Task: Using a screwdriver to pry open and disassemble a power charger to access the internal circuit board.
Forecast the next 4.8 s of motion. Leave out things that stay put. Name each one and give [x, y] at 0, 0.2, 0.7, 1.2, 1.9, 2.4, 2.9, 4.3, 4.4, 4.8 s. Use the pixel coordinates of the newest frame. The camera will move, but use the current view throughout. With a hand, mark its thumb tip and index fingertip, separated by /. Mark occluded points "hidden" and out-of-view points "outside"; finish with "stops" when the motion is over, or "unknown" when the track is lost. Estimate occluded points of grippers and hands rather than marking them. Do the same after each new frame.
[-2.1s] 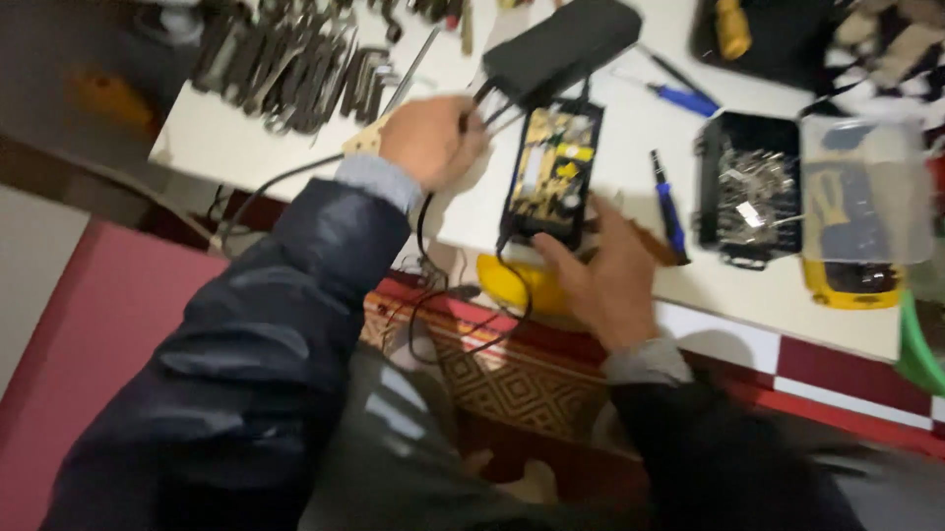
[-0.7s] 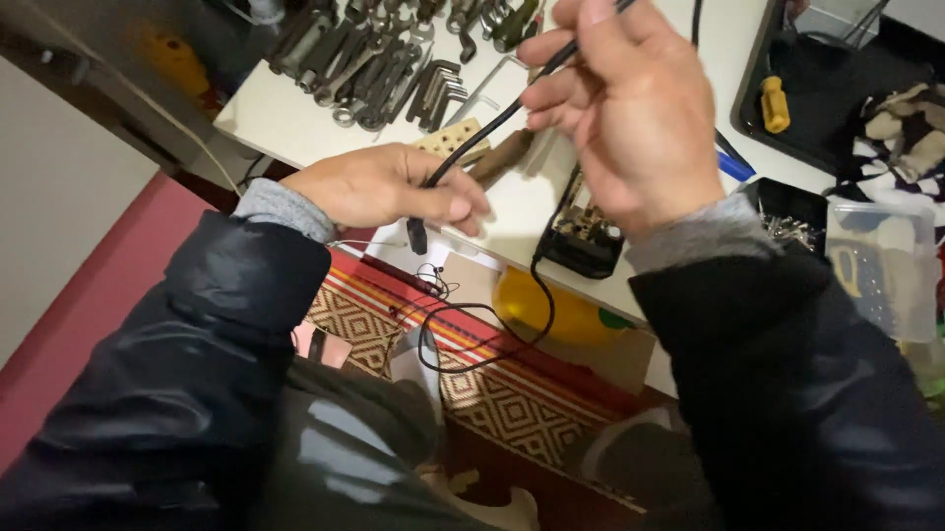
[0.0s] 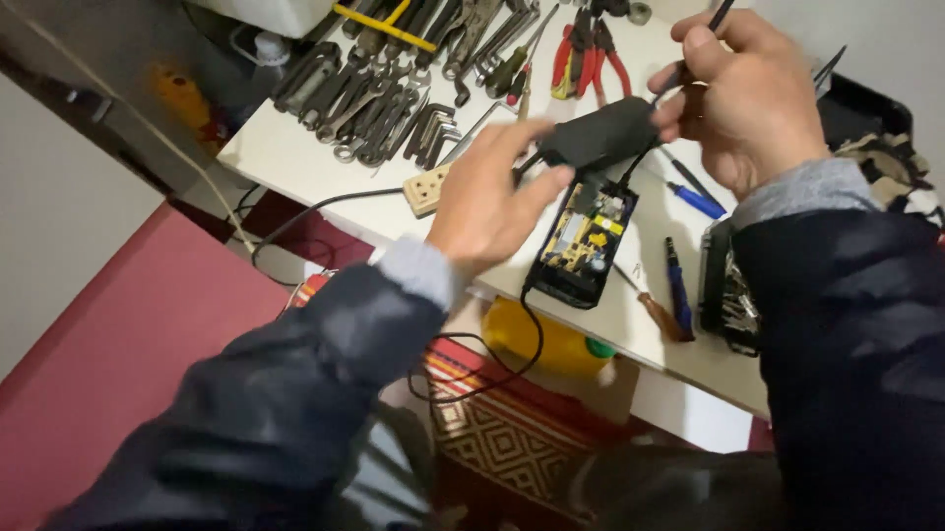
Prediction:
large wooden-handled screwdriver: [502, 190] [502, 190] [502, 190] [508, 179] [518, 173] [518, 178] [530, 181] stops
black output cable with rectangular connector: [682, 71] [727, 83] [732, 96] [829, 6] [855, 26] [615, 50] stops
black mains cord with plug: [465, 395] [465, 395] [465, 395] [465, 395] [465, 395] [465, 395] [465, 395] [504, 385] [511, 390] [438, 382]
left hand: [559, 181]/[547, 132] [521, 315]/[506, 311] [485, 294]/[475, 280] [492, 231]/[478, 208] [517, 223]/[494, 229] [508, 227]/[488, 226] [461, 259]/[447, 256] [526, 425]/[508, 423] [537, 445]/[516, 436] [385, 304]/[414, 316]
right hand: [703, 34]/[676, 31] [740, 26]/[721, 18] [821, 41]/outside [815, 41]/outside [806, 80]/[809, 69] [736, 158]/[753, 136] [653, 321]/[653, 286] [495, 332]/[483, 348] [500, 335]/[484, 332] [484, 442]/[460, 411]

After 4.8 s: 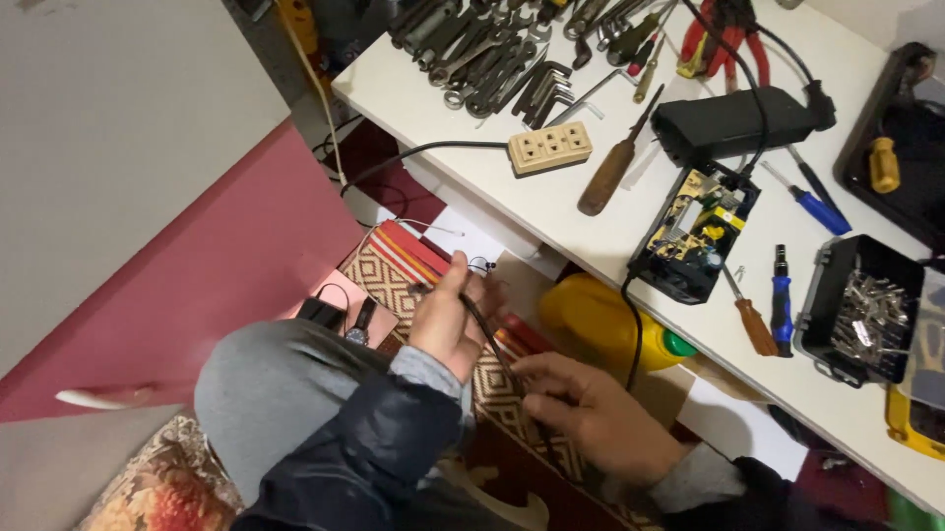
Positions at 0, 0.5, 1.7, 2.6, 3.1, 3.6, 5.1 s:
black mains cord with plug: [495, 342] [537, 342] [455, 354] [436, 373] [430, 365] [439, 370] [445, 368]
left hand: [452, 260]/[477, 276] [567, 390]/[572, 396] [509, 121]/[521, 92] [503, 121]/[506, 121] [528, 120]/[527, 118] [520, 129]/[518, 131] [525, 138]/[522, 137]
right hand: [534, 406]/[512, 374] [525, 299]/[512, 278] [656, 385]/[634, 350] [658, 427]/[638, 373] [656, 437]/[639, 379] [667, 439]/[647, 386] [649, 455]/[633, 405]

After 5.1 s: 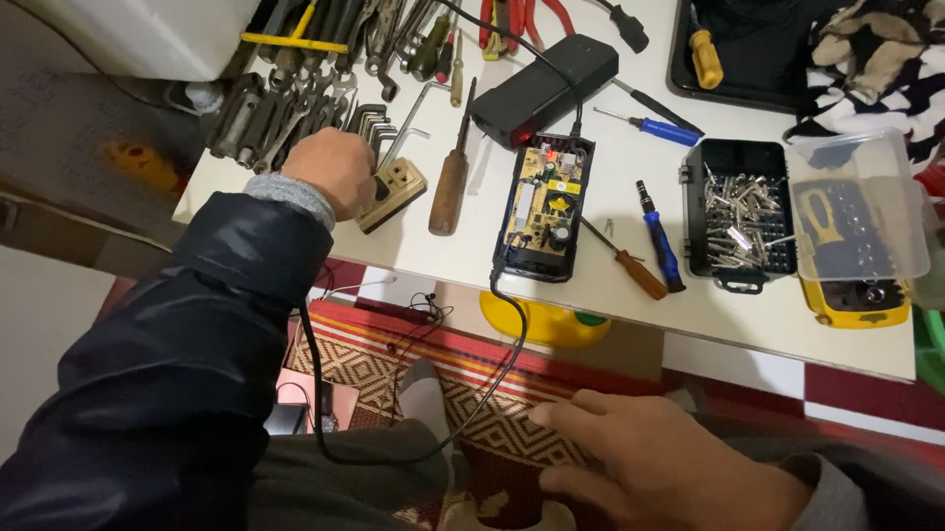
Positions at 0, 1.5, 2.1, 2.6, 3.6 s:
black mains cord with plug: [347, 459] [341, 458] [483, 422] stops
left hand: [356, 189]/[357, 186] [373, 185]/[356, 180] [522, 146]/[494, 135] [497, 126]/[489, 119] [485, 296]/[461, 267]
right hand: [550, 480]/[532, 425] [553, 494]/[535, 436] [566, 486]/[556, 423] [570, 485]/[563, 421] [571, 478]/[559, 415]

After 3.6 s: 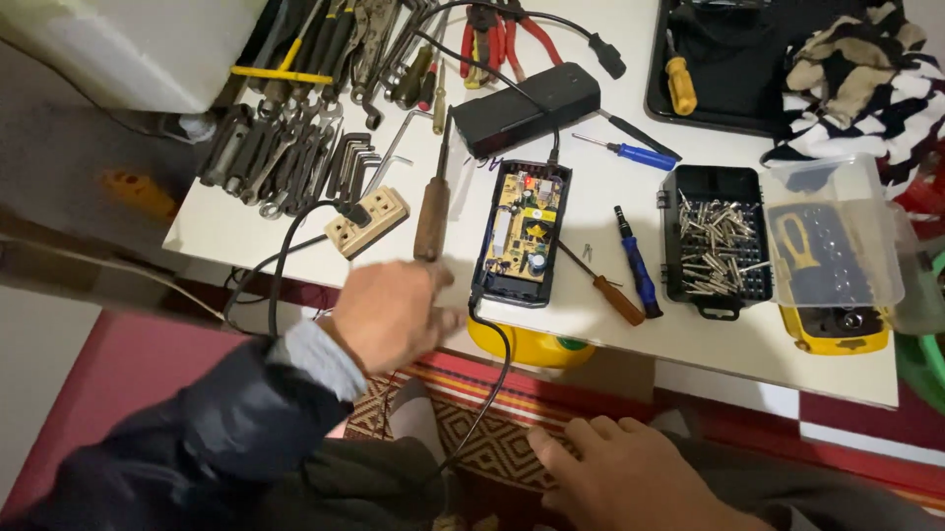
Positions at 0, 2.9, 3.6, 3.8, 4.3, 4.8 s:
left hand: [461, 319]/[438, 290] [288, 421]/[278, 432] [262, 238]/[251, 222] [293, 255]/[268, 230] [305, 265]/[273, 233] [304, 273]/[268, 235]
right hand: [549, 502]/[537, 437] [569, 478]/[530, 445] [563, 485]/[524, 447] [560, 489]/[522, 453] [541, 489]/[518, 458] [546, 487]/[522, 460]

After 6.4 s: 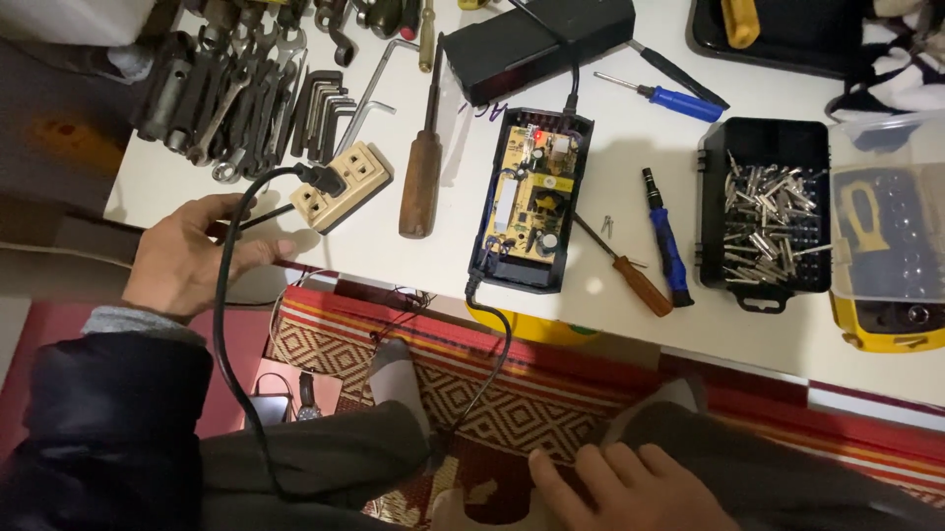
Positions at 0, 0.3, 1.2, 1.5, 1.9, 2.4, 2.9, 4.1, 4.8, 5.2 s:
left hand: [282, 256]/[242, 209] [281, 255]/[245, 211] [296, 256]/[256, 209] [301, 257]/[254, 207] [310, 257]/[264, 209] [315, 255]/[268, 203] [321, 258]/[273, 207] [323, 257]/[271, 202] [327, 252]/[281, 202] [334, 238]/[288, 189]
right hand: [577, 493]/[536, 453] [581, 497]/[539, 450] [563, 515]/[540, 438] [575, 511]/[535, 440] [564, 517]/[531, 444] [556, 517]/[531, 449] [556, 512]/[534, 450] [559, 521]/[535, 447] [571, 508]/[551, 436] [571, 509]/[550, 440]

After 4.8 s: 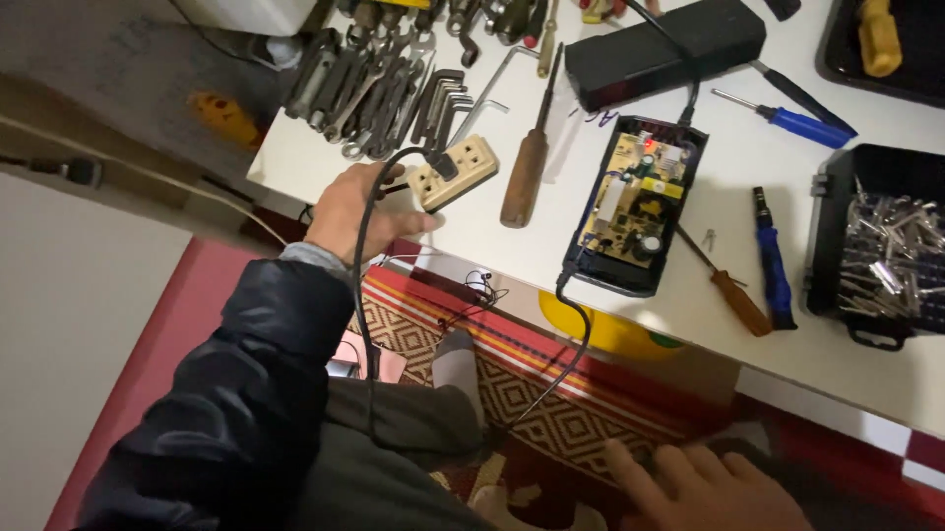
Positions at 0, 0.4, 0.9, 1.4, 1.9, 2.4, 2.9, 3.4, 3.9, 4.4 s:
left hand: [433, 228]/[398, 179] [442, 215]/[410, 167] [448, 183]/[432, 153] [448, 179]/[441, 157] [450, 178]/[447, 159] [453, 175]/[446, 158] [458, 193]/[431, 146] [348, 176]/[334, 116] [569, 300]/[544, 287] [562, 291]/[558, 291]
right hand: [625, 518]/[613, 443] [625, 520]/[609, 448] [616, 518]/[599, 451] [611, 519]/[600, 455] [621, 522]/[602, 455] [624, 509]/[617, 439] [619, 513]/[612, 440] [625, 520]/[598, 443] [610, 525]/[594, 451] outside/[589, 459]

